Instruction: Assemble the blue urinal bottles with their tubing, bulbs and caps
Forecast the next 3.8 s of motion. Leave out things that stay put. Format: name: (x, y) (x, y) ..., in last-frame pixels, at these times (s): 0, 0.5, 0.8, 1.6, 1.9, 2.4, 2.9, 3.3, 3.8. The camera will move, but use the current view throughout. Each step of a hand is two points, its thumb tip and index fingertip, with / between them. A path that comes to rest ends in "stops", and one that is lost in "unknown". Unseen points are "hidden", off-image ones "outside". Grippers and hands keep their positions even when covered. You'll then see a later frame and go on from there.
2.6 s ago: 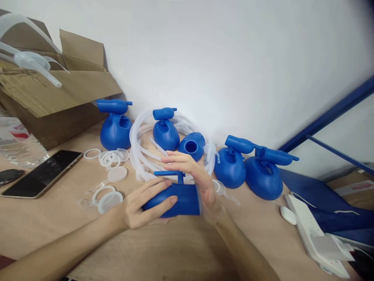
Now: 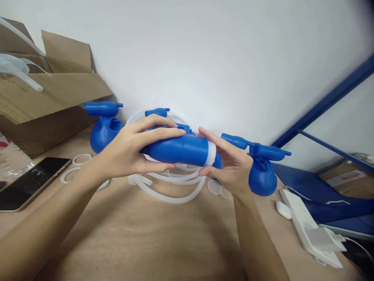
blue bulb-shaped funnel with clip: (178, 150) (185, 159) (187, 164) (154, 137) (141, 132) (144, 134) (145, 135) (149, 140) (178, 159)
large white sealing ring: (209, 153) (219, 161) (220, 168) (186, 138) (173, 132) (173, 135) (174, 137) (177, 141) hidden
small white sealing ring: (214, 154) (222, 161) (225, 168) (222, 168) (214, 171) (219, 189) (214, 185) (208, 181) (208, 181)
translucent round cap with tab: (214, 187) (214, 187) (214, 187) (214, 187) (214, 187) (214, 187) (209, 185) (220, 160) (208, 167)
left hand: (175, 163)/(184, 133) (180, 171)/(192, 150) (176, 172)/(190, 161) (155, 148)/(161, 123) (145, 144)/(148, 116) (145, 147)/(150, 119) (148, 148)/(152, 120) (151, 151)/(157, 125) (175, 172)/(185, 143)
right hand: (195, 174)/(201, 131) (215, 168)/(199, 131) (246, 138)/(205, 114) (206, 174)/(203, 152) (208, 178)/(204, 171) (217, 186)/(213, 181) (215, 193)/(211, 194) (223, 165)/(222, 165) (223, 136)/(211, 154)

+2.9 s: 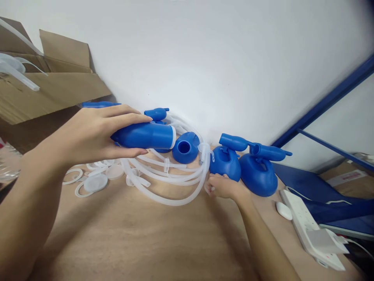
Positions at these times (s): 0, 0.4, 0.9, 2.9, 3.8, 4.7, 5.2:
blue bulb-shaped funnel with clip: (144, 136) (148, 141) (177, 161) (189, 184) (192, 165) (175, 194) (170, 194)
small white sealing ring: (214, 186) (208, 182) (208, 182) (208, 182) (208, 182) (207, 183) (192, 160)
translucent round cap with tab: (209, 187) (223, 161) (207, 169) hidden hidden (185, 202) (186, 201)
left hand: (146, 149)/(151, 121) (150, 152)/(156, 125) (174, 173)/(185, 144) (193, 192)/(203, 172) (197, 181)/(196, 156) (165, 201)/(177, 185) (190, 169)/(199, 149)
right hand: (215, 194)/(211, 195) (224, 166)/(222, 166) (224, 137)/(211, 155) (266, 183)/(234, 135) (196, 141)/(182, 144) (210, 190)/(203, 170) (188, 165)/(192, 149)

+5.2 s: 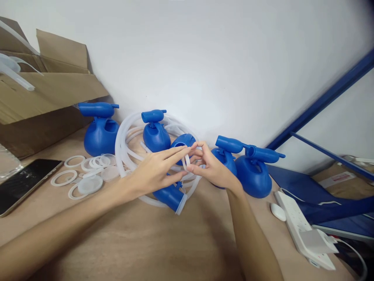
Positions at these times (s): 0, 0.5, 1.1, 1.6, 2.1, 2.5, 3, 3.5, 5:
small white sealing ring: (187, 162) (169, 149) (169, 151) (161, 143) (150, 131) (158, 140) (165, 144) (167, 151) hidden
blue urinal bottle with handle: (183, 143) (184, 149) (182, 153) (176, 153) (180, 153) (180, 158) (198, 160) (202, 162) (189, 162)
left hand: (186, 170)/(195, 150) (171, 155)/(174, 142) (173, 155)/(174, 142) (166, 150)/(166, 138) (158, 139)/(159, 125) (165, 149)/(168, 131) (170, 158)/(176, 134) (170, 160)/(182, 145) (179, 154)/(186, 129)
right hand: (183, 166)/(187, 151) (188, 147)/(189, 142) (176, 158)/(178, 147) (175, 160)/(173, 147) (197, 147)/(201, 133) (191, 150)/(194, 146) (211, 150)/(204, 143) (213, 152)/(206, 146) (210, 160)/(196, 149)

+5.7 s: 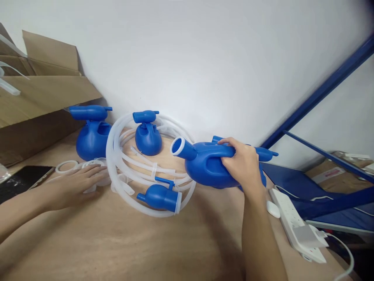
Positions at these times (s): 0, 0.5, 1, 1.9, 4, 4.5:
small white sealing ring: (178, 146) (177, 150) (177, 153) (170, 157) (165, 166) (165, 164)
blue urinal bottle with handle: (212, 165) (212, 167) (214, 171) (207, 172) (202, 180) (202, 179)
coiled translucent tubing with cap: (150, 164) (150, 164) (152, 165) (155, 156) (130, 136) (132, 141)
left hand: (99, 190)/(111, 177) (100, 186)/(119, 177) (116, 188)/(130, 169) (122, 124)/(130, 120) (132, 77)/(122, 82) unknown
right hand: (226, 155)/(217, 144) (225, 156)/(215, 146) (225, 157)/(214, 147) (218, 157)/(206, 148) (207, 163)/(196, 154) (206, 163)/(196, 155)

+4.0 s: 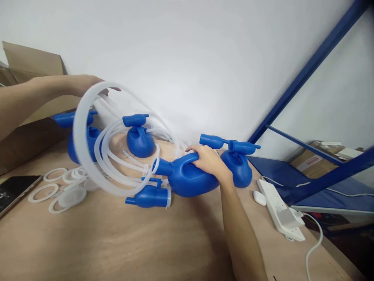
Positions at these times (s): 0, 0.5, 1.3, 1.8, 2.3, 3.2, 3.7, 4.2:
small white sealing ring: (155, 165) (155, 163) (164, 149) (167, 144) (171, 146) (177, 148) (158, 135) (156, 137)
blue urinal bottle with handle: (192, 175) (191, 174) (195, 168) (199, 167) (199, 165) (207, 165) (208, 148) (193, 153)
coiled translucent tubing with cap: (120, 139) (121, 143) (125, 152) (125, 151) (125, 151) (125, 151) stops
right hand: (195, 159)/(185, 151) (194, 159)/(185, 152) (201, 153)/(192, 148) (206, 152)/(197, 146) (209, 153)/(199, 142) (218, 153)/(205, 144) (212, 149)/(201, 140) (203, 150)/(192, 142)

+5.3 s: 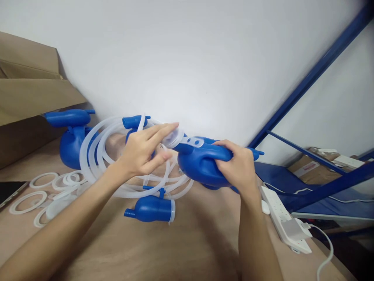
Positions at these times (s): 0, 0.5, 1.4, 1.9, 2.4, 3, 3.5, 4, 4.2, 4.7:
blue urinal bottle with handle: (206, 163) (209, 175) (211, 171) (202, 184) (196, 186) (202, 197) (201, 193) (200, 195) (200, 195) (195, 198)
left hand: (171, 152)/(179, 125) (181, 174)/(181, 146) (188, 169)/(186, 159) (183, 153)/(176, 160) (178, 142)/(171, 162) (189, 154)/(180, 161) (190, 160)/(186, 152) (185, 159)/(182, 161) (186, 158)/(182, 158) (189, 173)/(182, 158)
right hand: (219, 156)/(210, 145) (223, 165)/(208, 157) (219, 163)/(207, 151) (205, 166)/(197, 159) (195, 171)/(188, 160) (202, 180)/(195, 169) (204, 174)/(202, 175) (204, 176)/(200, 176) (204, 176)/(201, 178) (202, 180)/(195, 180)

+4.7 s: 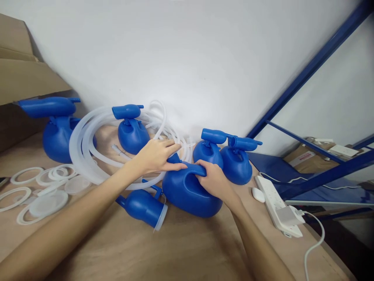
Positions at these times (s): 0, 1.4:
left hand: (185, 165)/(178, 149) (178, 161)/(179, 162)

